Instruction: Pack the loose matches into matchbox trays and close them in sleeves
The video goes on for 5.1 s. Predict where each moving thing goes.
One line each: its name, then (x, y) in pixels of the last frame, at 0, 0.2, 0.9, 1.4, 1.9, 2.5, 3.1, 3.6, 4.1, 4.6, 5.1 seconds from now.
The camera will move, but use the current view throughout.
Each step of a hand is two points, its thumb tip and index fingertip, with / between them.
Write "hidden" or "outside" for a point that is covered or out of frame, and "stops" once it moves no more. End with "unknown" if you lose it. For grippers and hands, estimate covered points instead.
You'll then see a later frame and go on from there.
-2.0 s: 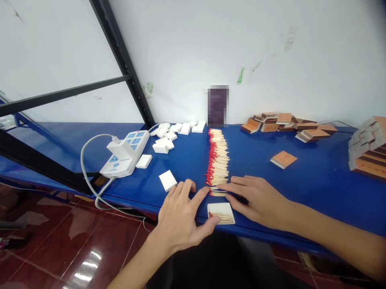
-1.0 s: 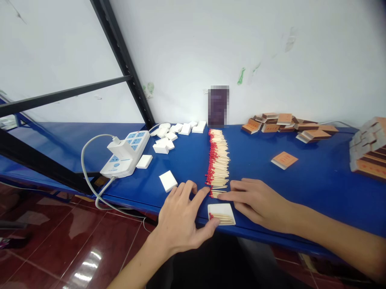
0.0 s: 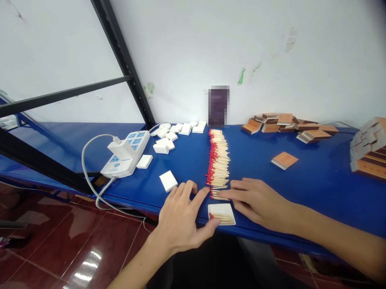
left hand: (216, 217)/(209, 190) (216, 217)/(209, 190) (217, 217)/(209, 190) (217, 214)/(207, 185) (219, 214)/(207, 185) (219, 215)/(208, 188) (218, 217)/(207, 188) (219, 219)/(209, 191) (219, 234)/(213, 204) (214, 235)/(214, 211) (214, 234)/(213, 210)
right hand: (233, 197)/(217, 198) (232, 197)/(217, 200) (233, 196)/(218, 195) (233, 193)/(220, 192) (233, 194)/(219, 193) (230, 193)/(218, 188) (234, 193)/(223, 193) (231, 191)/(226, 196) (228, 196)/(224, 198) (224, 200)/(220, 199) (223, 200)/(221, 200)

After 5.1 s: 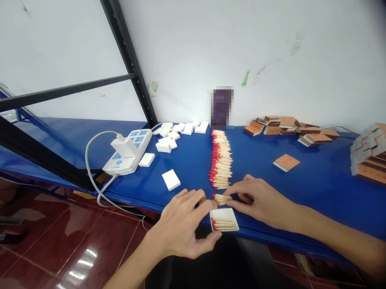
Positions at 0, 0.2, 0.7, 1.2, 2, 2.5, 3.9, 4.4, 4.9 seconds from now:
small bunch of red-tipped matches: (223, 199) (222, 199) (223, 201) (223, 201) (225, 201) (224, 211) hidden hidden hidden
red-tipped match: hidden hidden hidden hidden hidden (224, 200) (232, 205) (224, 215) hidden
right hand: (226, 199)/(223, 200) (227, 199)/(225, 201) (228, 200)/(221, 204) (229, 201)/(225, 204) (235, 201)/(234, 207) (235, 210)/(233, 216) (237, 204)/(242, 208) (232, 216)/(236, 221) (235, 194)/(235, 199)

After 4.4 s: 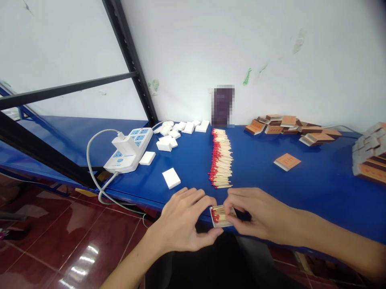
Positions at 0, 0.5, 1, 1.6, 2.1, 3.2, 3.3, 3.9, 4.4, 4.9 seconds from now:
left hand: (220, 231)/(214, 209) (220, 226)/(214, 208) (219, 228)/(216, 207) (213, 213)/(216, 202) (211, 222)/(217, 203) (215, 205)/(215, 191) (208, 191)/(213, 188) (203, 192)/(213, 184) (202, 193)/(213, 183) (204, 193)/(214, 186)
right hand: (231, 214)/(235, 220) (234, 193)/(234, 198) (231, 190)/(226, 191) (229, 192)/(227, 196) (229, 190)/(221, 188) (232, 190)/(225, 193) (233, 190)/(226, 193) (233, 188)/(221, 185) (233, 188)/(221, 185) (235, 191)/(223, 194)

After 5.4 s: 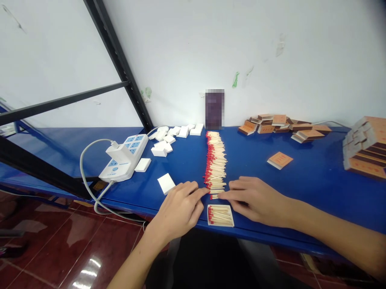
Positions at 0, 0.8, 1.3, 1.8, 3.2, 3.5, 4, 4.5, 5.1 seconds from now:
right hand: (230, 199)/(219, 201) (231, 196)/(216, 198) (231, 195)/(215, 193) (232, 193)/(216, 191) (230, 192)/(216, 189) (230, 193)/(216, 190) (230, 193)/(217, 190) (229, 193)/(217, 191) (222, 197)/(222, 198)

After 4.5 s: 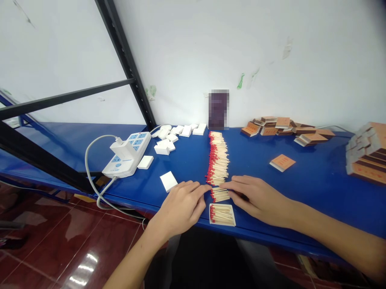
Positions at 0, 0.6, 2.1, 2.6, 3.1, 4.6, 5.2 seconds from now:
open white matchbox tray: (222, 214) (222, 214) (222, 214) (222, 214) (222, 214) (223, 216) (223, 207)
left hand: (203, 196)/(212, 189) (204, 195)/(212, 188) (215, 194)/(211, 190) (213, 195)/(208, 193) (207, 190)/(203, 192) (217, 234)/(215, 207) (215, 222)/(214, 203)
right hand: (231, 193)/(219, 191) (224, 197)/(224, 198) (224, 194)/(227, 197) (223, 194)/(228, 197) (225, 190)/(228, 193) (236, 224)/(225, 216) (232, 217)/(219, 208)

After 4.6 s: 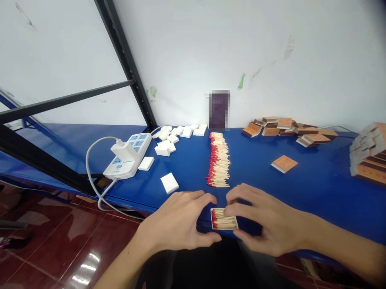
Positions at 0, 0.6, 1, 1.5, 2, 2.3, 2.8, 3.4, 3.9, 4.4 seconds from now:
open white matchbox tray: (224, 218) (224, 208) (224, 212) (223, 211) (221, 209) (224, 212) stops
few red-tipped matches: hidden hidden hidden hidden (219, 186) (219, 189) (219, 191) (218, 193) stops
left hand: (218, 237)/(216, 209) (217, 224)/(215, 205) (218, 223)/(219, 212) (213, 220)/(223, 215) (215, 221)/(231, 211) (217, 224)/(229, 203) (201, 195)/(208, 190) (210, 197)/(212, 195) (210, 197)/(213, 198) (207, 195)/(211, 190)
right hand: (238, 227)/(226, 219) (234, 219)/(221, 210) (235, 221)/(222, 215) (234, 191)/(226, 189) (229, 185)/(228, 188) (229, 187)/(231, 194) (229, 193)/(232, 198) (227, 194)/(230, 200) (227, 190)/(226, 195) (232, 188)/(217, 188)

